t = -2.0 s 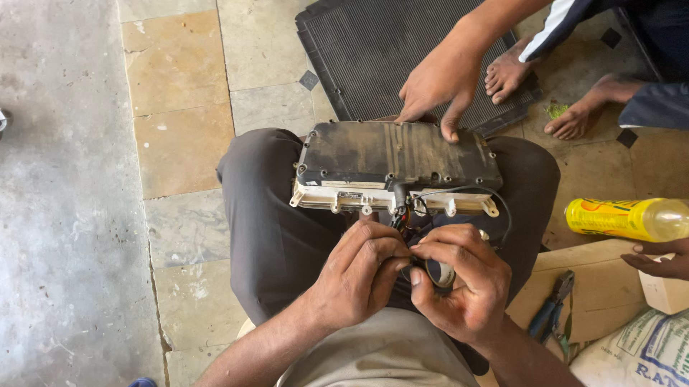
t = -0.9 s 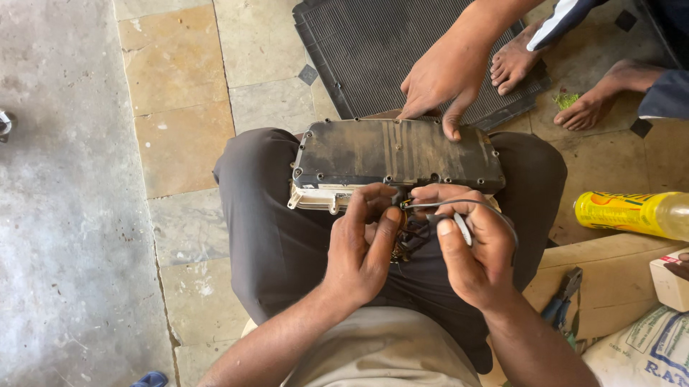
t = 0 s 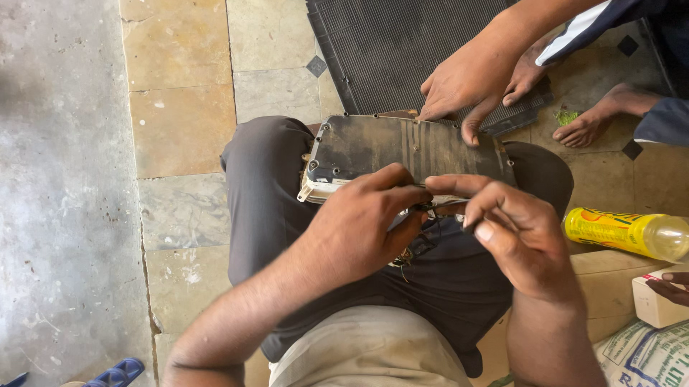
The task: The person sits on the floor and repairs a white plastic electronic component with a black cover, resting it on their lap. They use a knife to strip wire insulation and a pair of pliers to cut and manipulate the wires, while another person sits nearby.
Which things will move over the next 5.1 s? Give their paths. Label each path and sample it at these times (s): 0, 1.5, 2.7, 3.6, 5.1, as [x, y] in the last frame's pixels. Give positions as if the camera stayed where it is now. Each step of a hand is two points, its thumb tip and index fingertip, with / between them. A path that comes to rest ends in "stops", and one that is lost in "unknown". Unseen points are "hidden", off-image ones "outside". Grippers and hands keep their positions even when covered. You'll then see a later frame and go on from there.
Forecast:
black electrical tape roll: [469, 220] hidden [456, 208] [442, 231] [423, 215]
left hand: [422, 222]/[425, 199] [420, 189]/[425, 179] [421, 225]/[425, 197] [424, 237]/[426, 207] [409, 238]/[422, 185]
right hand: [481, 228]/[471, 227] [414, 249]/[419, 242] [438, 209]/[444, 183] [431, 222]/[437, 202] [440, 225]/[442, 209]

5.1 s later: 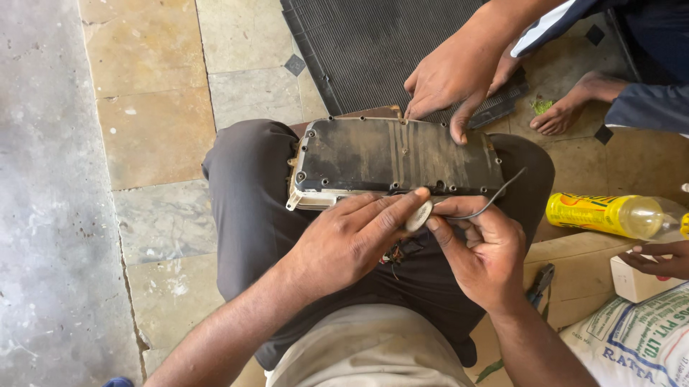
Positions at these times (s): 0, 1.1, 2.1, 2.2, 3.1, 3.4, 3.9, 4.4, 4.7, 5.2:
black electrical tape roll: [418, 216] [437, 204] [416, 246] [414, 247] [424, 189] [440, 204] [435, 237] [425, 239] [421, 202] [446, 209]
left hand: [404, 240]/[417, 188] [419, 226]/[419, 201] [401, 240]/[411, 215] [398, 259]/[412, 218] [411, 225]/[407, 193] [405, 224]/[418, 196] [411, 222]/[417, 200] [411, 243]/[419, 209] [410, 225]/[409, 180] [410, 224]/[427, 200]
right hand: [433, 225]/[436, 209] [426, 219]/[440, 196] [409, 262]/[421, 225] [413, 264]/[421, 227] [430, 213]/[427, 197] [428, 218]/[432, 188] [417, 245]/[430, 213] [440, 254]/[438, 212] [434, 221]/[429, 206] [427, 222]/[450, 215]

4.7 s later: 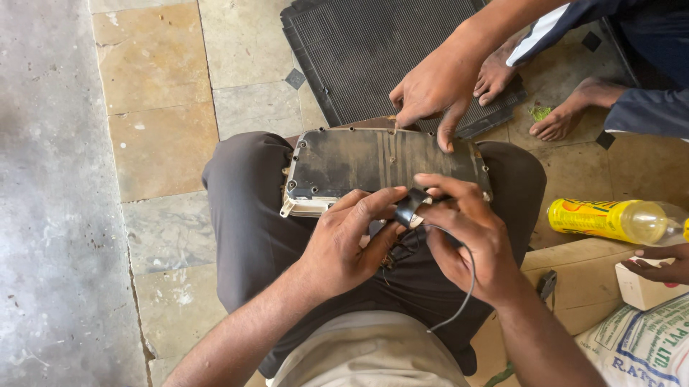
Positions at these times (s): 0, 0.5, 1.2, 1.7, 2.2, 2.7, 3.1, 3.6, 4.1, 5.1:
black electrical tape roll: [411, 207] [435, 214] [424, 250] [410, 206] [431, 204] [431, 246] [415, 249] [415, 248] [450, 212] [435, 225]
white electronic component with black cover and wires: [388, 174] [384, 167] [383, 170] [383, 172] [383, 173] [385, 174] [388, 173] [408, 188] [410, 183] [390, 171]
left hand: [401, 230]/[397, 186] [401, 230]/[415, 205] [403, 237]/[417, 217] [407, 244]/[399, 173] [414, 235]/[416, 212] [403, 236]/[415, 216] [398, 238]/[411, 222] [390, 271]/[419, 223] [430, 243]/[433, 218] [409, 229]/[429, 196]
right hand: [426, 226]/[420, 211] [418, 228]/[439, 220] [411, 258]/[427, 225] [430, 254]/[434, 221] [423, 227]/[432, 221] [404, 246]/[427, 219] [398, 265]/[428, 227] [410, 270]/[445, 232] [457, 231]/[454, 213] [411, 233]/[425, 197]

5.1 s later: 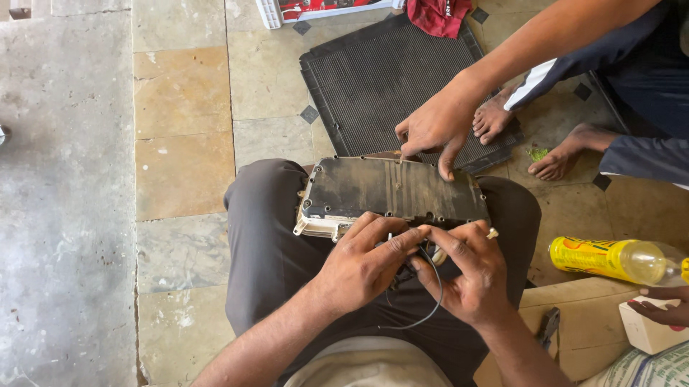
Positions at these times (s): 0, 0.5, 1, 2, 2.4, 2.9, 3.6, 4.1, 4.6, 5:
black electrical tape roll: [435, 252] [431, 274] [561, 334] hidden hidden [515, 337] stops
white electronic component with black cover and wires: [393, 200] [394, 202] [404, 209] [392, 195] [389, 190] [389, 191] [389, 196] [393, 194] stops
left hand: [410, 255]/[428, 224] [408, 257]/[422, 233] [413, 271]/[423, 248] [372, 265]/[374, 248] [385, 258]/[389, 236] [385, 254]/[390, 239] [400, 257]/[391, 242] [390, 257]/[396, 239] [386, 250]/[396, 238] [380, 247]/[401, 243]
right hand: [413, 259]/[426, 225] [412, 266]/[422, 256] [545, 322]/[560, 318] [411, 249]/[414, 233] [415, 252]/[416, 236] [400, 265]/[404, 249] [385, 297]/[390, 276] [403, 273]/[407, 251] [399, 221]/[403, 210] [401, 223]/[404, 208]

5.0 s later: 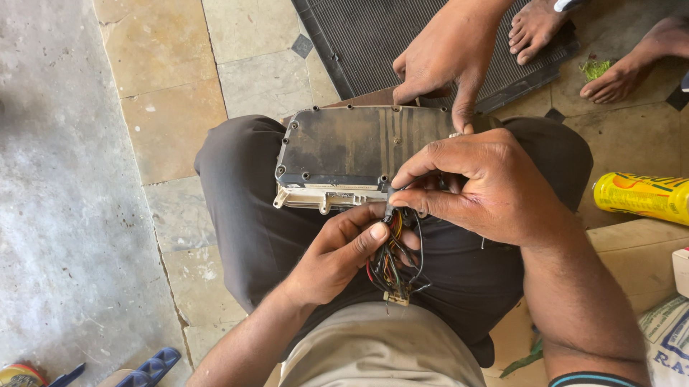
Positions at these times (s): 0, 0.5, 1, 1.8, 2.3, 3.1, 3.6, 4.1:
left hand: [379, 226]/[408, 218] [380, 227]/[404, 219] [384, 234]/[412, 214] [387, 238]/[410, 220] [390, 237]/[398, 215] [387, 228]/[396, 220] [387, 228]/[400, 221] [406, 199]/[405, 185]
right hand: [401, 202]/[406, 183] [398, 200]/[407, 185] [391, 202]/[400, 187] [409, 275]/[422, 249] [410, 249]/[424, 216] [474, 209]/[489, 193] [420, 233]/[424, 213] [429, 220]/[437, 210]

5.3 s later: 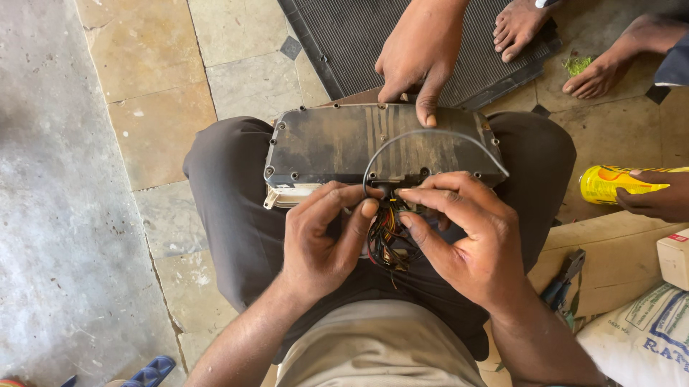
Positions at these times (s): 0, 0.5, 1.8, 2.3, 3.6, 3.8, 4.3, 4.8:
white electronic component with black cover and wires: [384, 155] [382, 154] [380, 157] [379, 161] [380, 168] [381, 172] [385, 171] [375, 170]
left hand: [371, 205]/[373, 192] [392, 231]/[393, 223] [395, 240]/[391, 223] [391, 240]/[391, 225] [377, 313]/[361, 261] [386, 318]/[383, 281] [398, 315]/[412, 283] [402, 309]/[413, 297]
right hand: [406, 219]/[409, 193] [402, 222]/[408, 214] [406, 226]/[412, 213] [394, 248]/[403, 219] [422, 325]/[424, 314] [402, 329]/[406, 319] [399, 329]/[401, 323] [425, 335]/[418, 323]

